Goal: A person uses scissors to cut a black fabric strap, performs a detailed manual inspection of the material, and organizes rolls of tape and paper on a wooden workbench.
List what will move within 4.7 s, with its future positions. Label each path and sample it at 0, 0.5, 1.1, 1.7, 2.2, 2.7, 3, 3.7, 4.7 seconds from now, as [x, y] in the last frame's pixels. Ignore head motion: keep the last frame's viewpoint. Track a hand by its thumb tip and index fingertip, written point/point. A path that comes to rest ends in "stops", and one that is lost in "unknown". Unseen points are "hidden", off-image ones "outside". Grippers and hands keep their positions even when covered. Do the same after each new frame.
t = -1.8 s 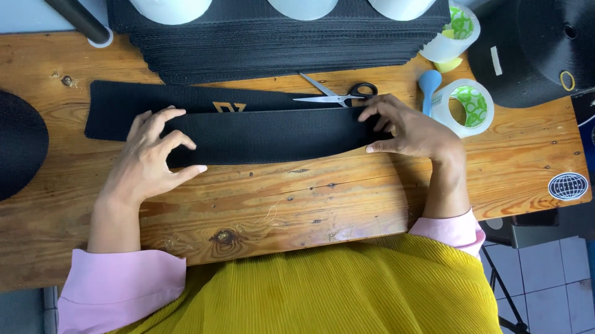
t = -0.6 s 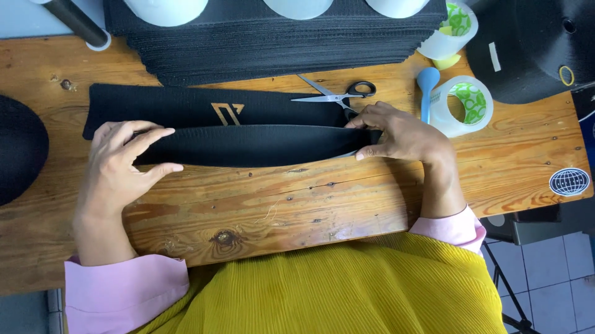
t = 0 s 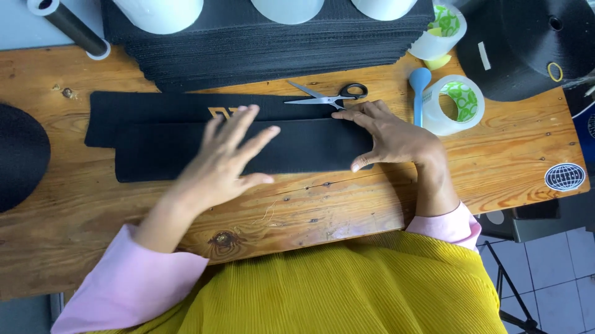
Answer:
plain black fabric strips: [246, 148] [241, 149] [239, 152] [241, 154] [227, 155] [209, 152] [211, 152] stops
light blue brush: [419, 90] [417, 77] [398, 74] [319, 137] [317, 144] [309, 147] [358, 88] [380, 91] [333, 96]
left hand: [273, 180]/[275, 129] [286, 172]/[288, 133] [278, 176]/[284, 137] [236, 151]/[225, 118] [164, 141]/[150, 139] [284, 171]/[280, 128] [282, 175]/[278, 134] [283, 172]/[276, 144] [286, 182]/[277, 127]
right hand: [350, 169]/[333, 115] [403, 102]/[412, 82] [406, 77]/[404, 59] [318, 145]/[303, 126] [315, 154]/[298, 130] [310, 155]/[289, 133] [356, 102]/[357, 73] [389, 92]/[384, 73] [340, 104]/[339, 93]

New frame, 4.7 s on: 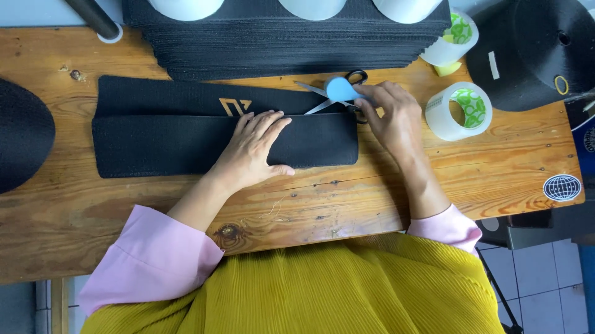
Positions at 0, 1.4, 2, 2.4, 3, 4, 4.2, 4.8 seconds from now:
plain black fabric strips: [225, 144] [226, 144] [231, 146] [239, 139] [259, 118] [273, 121] [274, 119] [278, 111]
light blue brush: [351, 93] [423, 97] stops
left hand: [295, 176]/[290, 120] [297, 172]/[294, 122] [275, 171]/[284, 116] [238, 169]/[230, 102] [206, 144]/[203, 96] [221, 143]/[213, 109] [218, 136]/[213, 113] [220, 133]/[211, 107]
right hand: [355, 101]/[355, 91] [324, 178]/[313, 128] [327, 156]/[323, 129] [352, 125]/[350, 122] [361, 118]/[363, 115] [360, 125]/[359, 116] [358, 143]/[353, 109] outside

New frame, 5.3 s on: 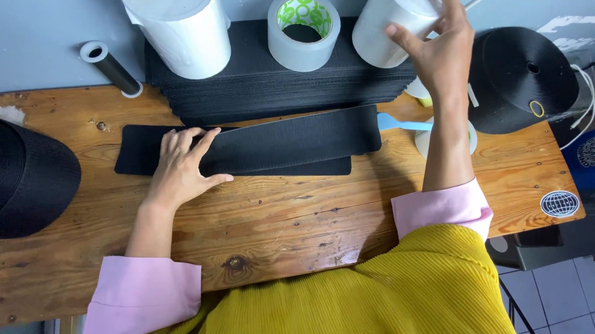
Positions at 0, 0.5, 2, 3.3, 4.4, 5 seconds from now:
plain black fabric strips: [277, 144] [274, 143] [272, 143] [278, 145] [270, 97] [277, 31]
smaller white roll: [394, 28] [433, 97] [423, 172] [434, 168] stops
clear tape roll with green core: [304, 32] [304, 32] [304, 32] [286, 230] [284, 222] [284, 222]
left hand: [231, 178]/[217, 130] [232, 182]/[216, 126] [232, 181]/[215, 128] [234, 184]/[215, 127] [218, 140]/[191, 106] [229, 59]/[218, 7]
right hand: [389, 27]/outside [432, 135]/[460, 82] [440, 199]/[440, 171] [317, 235]/[301, 225] [302, 195]/[290, 178] [306, 177]/[297, 166]

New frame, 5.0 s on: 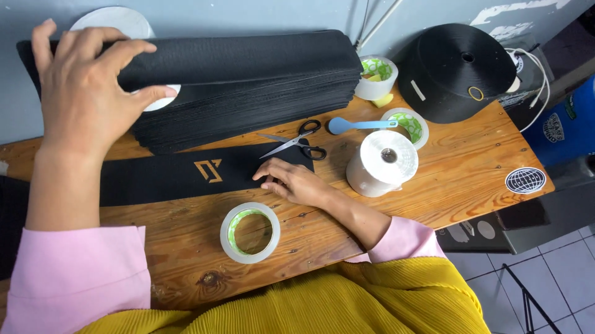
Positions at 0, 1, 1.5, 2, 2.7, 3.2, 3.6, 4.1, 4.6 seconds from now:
plain black fabric strips: [209, 60] [228, 41] [215, 40] [212, 49] [218, 63] [222, 66] stops
larger white roll: [121, 46] [121, 46] [121, 46] [121, 65] [48, 120] [148, 173] [158, 174] stops
left hand: [170, 90]/[150, 48] [194, 69]/[184, 22] [141, 72]/[3, 13] [158, 69]/[27, 34] [104, 132]/outside [174, 195]/[81, 165] [179, 199]/[92, 158] [102, 91]/[95, 81] [122, 94]/[103, 81]
right hand: [264, 186]/[255, 178] [261, 64]/[251, 38] [252, 57]/[239, 38] [238, 66]/[228, 49] [242, 76]/[226, 61] [250, 82]/[227, 63] [243, 85]/[225, 65] [233, 84]/[227, 63] [240, 82]/[242, 55]

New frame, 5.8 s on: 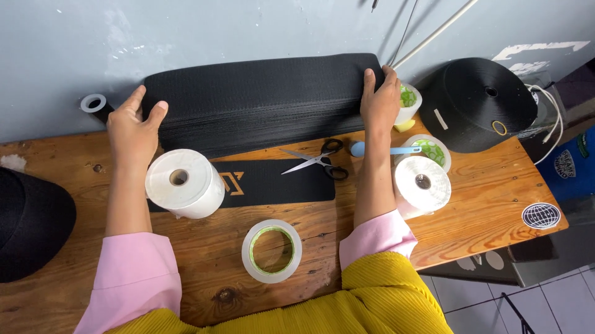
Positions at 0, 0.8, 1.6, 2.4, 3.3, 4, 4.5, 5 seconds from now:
larger white roll: [185, 183] [185, 183] [185, 183] [185, 183] [185, 183] [108, 152] [159, 72] [156, 75]
left hand: [163, 104]/[142, 87] [164, 102]/[159, 83] [192, 127]/[158, 85] [194, 124]/[156, 80] [164, 136]/[125, 94] [134, 179]/[25, 174] [189, 75]/[117, 57] [213, 152]/[135, 118]
right hand: [370, 71]/[385, 68] [370, 72]/[385, 68] [372, 72]/[383, 66] [380, 74]/[384, 66] [286, 121]/[287, 98] [287, 120]/[287, 100] [291, 118]/[288, 99] [296, 116]/[285, 98]

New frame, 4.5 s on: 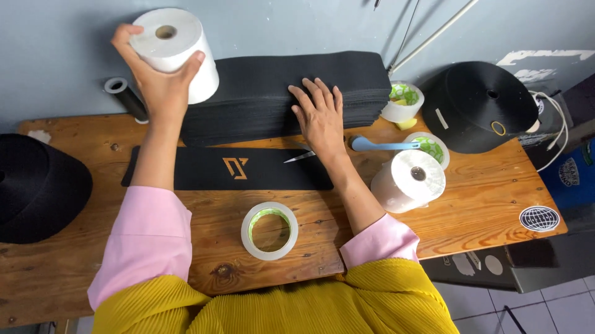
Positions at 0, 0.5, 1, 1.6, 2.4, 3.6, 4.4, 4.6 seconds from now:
smaller white roll: [409, 181] [409, 181] [409, 181] [404, 182] [405, 55] [375, 48] stops
clear tape roll with green core: [270, 231] [270, 231] [270, 231] [270, 231] [270, 231] [273, 228] [287, 66] [288, 66]
left hand: [202, 56]/[141, 33] [219, 130]/[152, 92] [245, 162]/[232, 135] [266, 127]/[267, 90] [263, 126]/[267, 90] [262, 132]/[263, 92] [234, 155]/[241, 148] [230, 153]/[237, 146]
right hand: [295, 105]/[292, 87] [299, 104]/[290, 85] [345, 160]/[349, 143] [377, 190]/[415, 168] [389, 55]/[419, 37] [294, 255]/[290, 230] [284, 86]/[293, 58] [285, 89]/[294, 55]

